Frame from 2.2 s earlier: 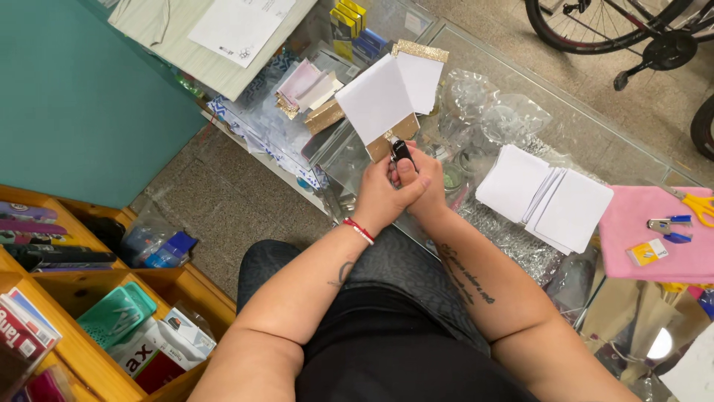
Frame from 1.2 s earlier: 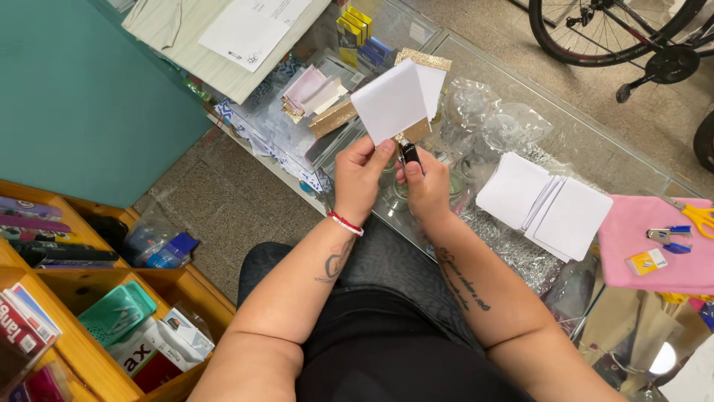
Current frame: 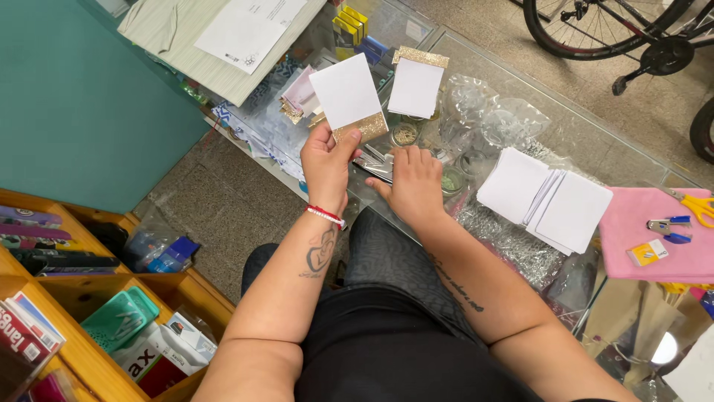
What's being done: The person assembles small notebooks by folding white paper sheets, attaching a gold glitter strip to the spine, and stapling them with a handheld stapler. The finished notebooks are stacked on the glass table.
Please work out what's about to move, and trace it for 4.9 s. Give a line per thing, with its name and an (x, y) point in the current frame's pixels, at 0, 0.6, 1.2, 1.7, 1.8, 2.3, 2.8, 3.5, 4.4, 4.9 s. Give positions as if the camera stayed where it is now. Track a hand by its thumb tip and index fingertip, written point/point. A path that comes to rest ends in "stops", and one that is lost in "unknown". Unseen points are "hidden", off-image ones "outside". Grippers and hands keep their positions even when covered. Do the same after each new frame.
metal plier stapler: (379, 164) (379, 164) (378, 164) (380, 164) (397, 161) stops
white notebook with gold spine: (349, 98) (352, 106) (349, 110) (357, 118) (368, 127) (400, 129) (415, 83) stops
left hand: (356, 131)/(348, 121) (349, 136)/(344, 125) (337, 136)/(333, 125) (340, 141)/(341, 129) (346, 144)/(354, 134) (364, 141)/(364, 125) (409, 188)/(404, 193) stops
right hand: (369, 186)/(394, 158) (373, 184)/(393, 157) (378, 184)/(393, 154) (373, 174)/(398, 136) (385, 160)/(409, 128) (416, 136)/(419, 130) (430, 83)/(435, 81) (432, 91)/(440, 91) (523, 179)/(530, 164) (524, 178)/(532, 165)

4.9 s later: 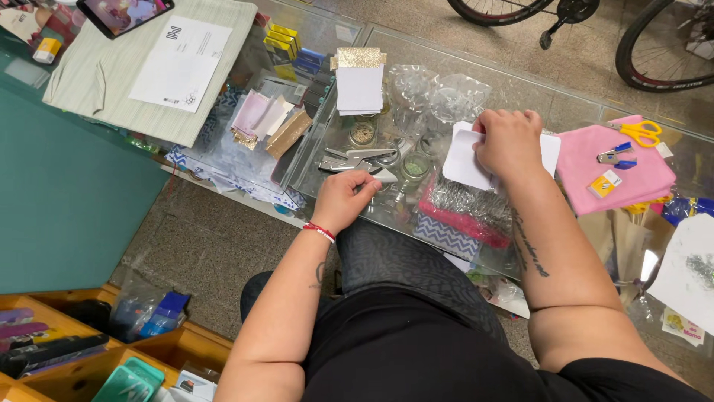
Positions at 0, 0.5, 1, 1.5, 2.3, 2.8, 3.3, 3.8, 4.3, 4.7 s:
bundle of white paper sheets: hidden hidden hidden hidden hidden (449, 157) (371, 171) (360, 171) (359, 170) (365, 169)
left hand: (376, 185)/(376, 189) (376, 185)/(376, 187) (376, 185)/(376, 188) (376, 185)/(377, 187) (377, 185)/(378, 187) (378, 186)/(381, 179) (357, 182)/(357, 183) (355, 179)/(339, 159) (357, 179)/(337, 152) (348, 173)/(353, 167)
right hand: (478, 147)/(481, 133) (475, 147)/(479, 131) (474, 147)/(478, 131) (474, 147)/(477, 133) (474, 147)/(478, 132) (462, 145)/(464, 136) (372, 173)/(375, 127) (373, 169)/(368, 165) (372, 175)/(363, 153) (372, 173)/(367, 159)

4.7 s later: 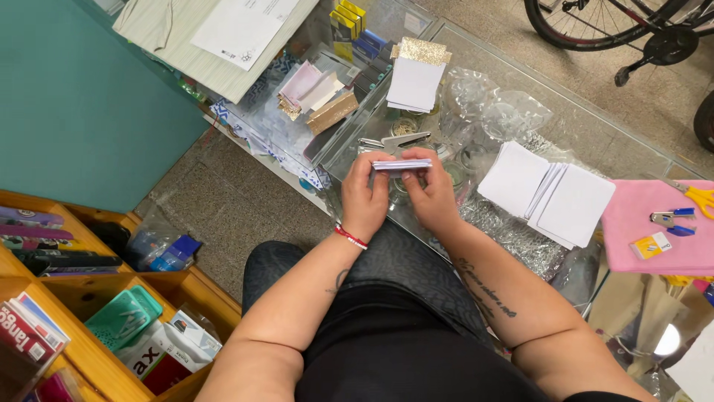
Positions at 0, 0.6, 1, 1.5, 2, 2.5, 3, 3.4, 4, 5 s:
bundle of white paper sheets: (402, 166) (396, 165) (397, 161) (401, 161) (399, 163) (394, 164) (394, 166) (393, 166) (392, 166) (395, 181)
gold glitter strip: hidden hidden hidden hidden hidden (339, 105) (340, 111) (341, 107) (375, 120) (390, 150)
left hand: (383, 166)/(390, 161) (384, 169)/(382, 154) (386, 170)/(386, 154) (386, 165)/(390, 156) (336, 126)/(342, 109) (336, 125)/(323, 103) (328, 130)/(324, 113) (328, 124)/(325, 112) (356, 125)/(356, 115) (382, 158)/(389, 143)

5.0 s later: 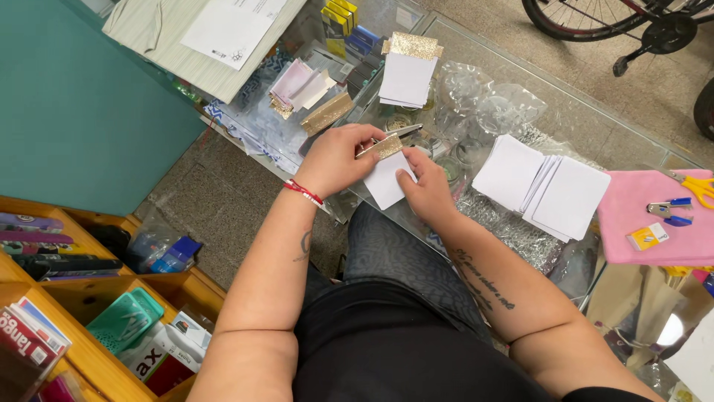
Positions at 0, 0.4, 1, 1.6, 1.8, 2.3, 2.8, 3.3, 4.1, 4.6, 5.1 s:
metal plier stapler: (399, 133) (399, 133) (399, 133) (373, 157) (367, 156) (358, 161) (378, 153) (387, 150) (370, 150) (366, 154) (364, 157)
bundle of white paper sheets: (389, 180) (391, 179) (390, 174) (351, 127) (344, 116) (327, 97) (345, 102) (357, 104) (321, 88) (338, 95) (364, 117)
gold glitter strip: (383, 148) (382, 149) (369, 146) (330, 158) (335, 151) (355, 131) (378, 129) (389, 129) (354, 118) (345, 136) (333, 129)
left hand: (375, 156)/(381, 141) (375, 158)/(379, 146) (368, 160)/(371, 155) (327, 146)/(324, 136) (329, 142)/(324, 132) (341, 133)/(332, 128) (365, 137)/(355, 135) (376, 140)/(364, 134) (343, 124)/(333, 121) (344, 134)/(330, 122) (339, 137)/(336, 127)
right hand: (400, 173)/(392, 155) (402, 172)/(392, 152) (400, 163)/(399, 151) (371, 166)/(386, 131) (363, 168)/(380, 133) (363, 168)/(373, 147) (378, 155)/(381, 158) (384, 153)/(386, 165) (363, 168)/(384, 143) (362, 176)/(385, 144) (364, 176)/(385, 144)

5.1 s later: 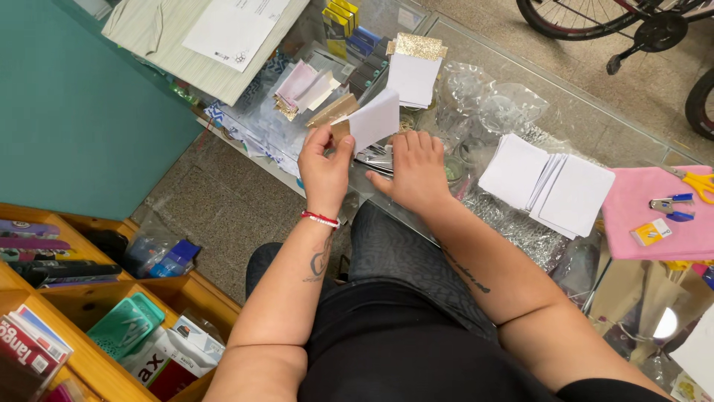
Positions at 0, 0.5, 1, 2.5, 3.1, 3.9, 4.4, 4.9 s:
metal plier stapler: (377, 160) (402, 155) stops
bundle of white paper sheets: (373, 119) (389, 146) (478, 92) (456, 103) stops
gold glitter strip: (340, 132) (381, 145) (490, 61) (463, 78) stops
bundle of white paper sheets: hidden hidden hidden hidden hidden (409, 165) (391, 162) (393, 163)
left hand: (346, 140)/(343, 129) (372, 150)/(383, 136) (414, 201)/(423, 198) (417, 206)/(426, 201) (417, 205)/(426, 199) (406, 171)/(412, 166) (387, 171)/(390, 157) (387, 170)/(391, 158)
right hand: (370, 178)/(392, 146) (395, 149)/(393, 142) (489, 108)/(511, 79) (530, 169)/(535, 155) (528, 170)/(536, 151) (410, 167)/(413, 151) (408, 167)/(402, 149) (404, 170)/(397, 156)

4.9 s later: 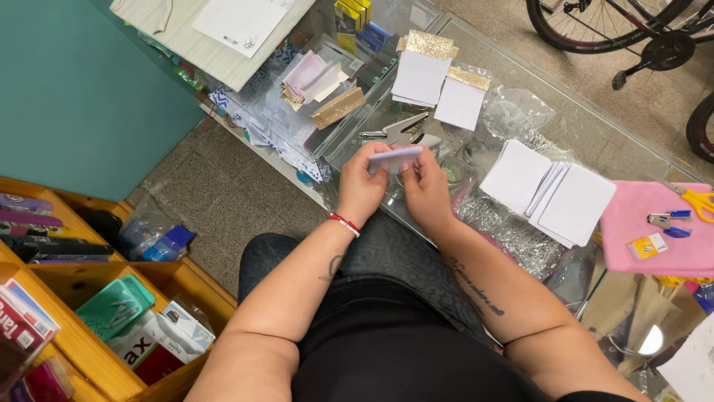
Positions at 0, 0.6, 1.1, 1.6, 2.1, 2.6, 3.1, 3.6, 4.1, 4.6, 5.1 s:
metal plier stapler: (396, 132) (396, 132) (396, 132) (396, 132) (396, 132) (396, 132) (396, 132) (396, 132) (396, 132) (378, 147) (364, 159)
bundle of white paper sheets: (395, 159) (391, 158) (391, 158) (388, 159) (388, 170) (389, 178) (388, 182) (388, 182) (383, 183) (363, 148) (346, 90)
gold glitter strip: hidden (347, 103) (345, 108) (342, 87) (384, 134) (386, 149) (386, 148) (389, 145) (371, 151) (328, 152) (349, 126)
left hand: (387, 165)/(393, 153) (339, 123)/(335, 96) (330, 116)/(331, 104) (328, 102)/(326, 89) (363, 137)/(368, 122) (374, 156)/(380, 142) (387, 159)/(384, 155) (387, 155)/(380, 156) (373, 160)/(366, 159) (329, 138)/(334, 125) (332, 123)/(323, 114)
right hand: (405, 166)/(399, 152) (406, 161)/(402, 144) (406, 162)/(400, 147) (403, 162)/(397, 148) (402, 167)/(394, 151) (401, 167)/(393, 153) (399, 172)/(389, 157) (399, 172)/(391, 157) (390, 169)/(386, 158) (391, 170)/(388, 124) (372, 170)/(384, 140)

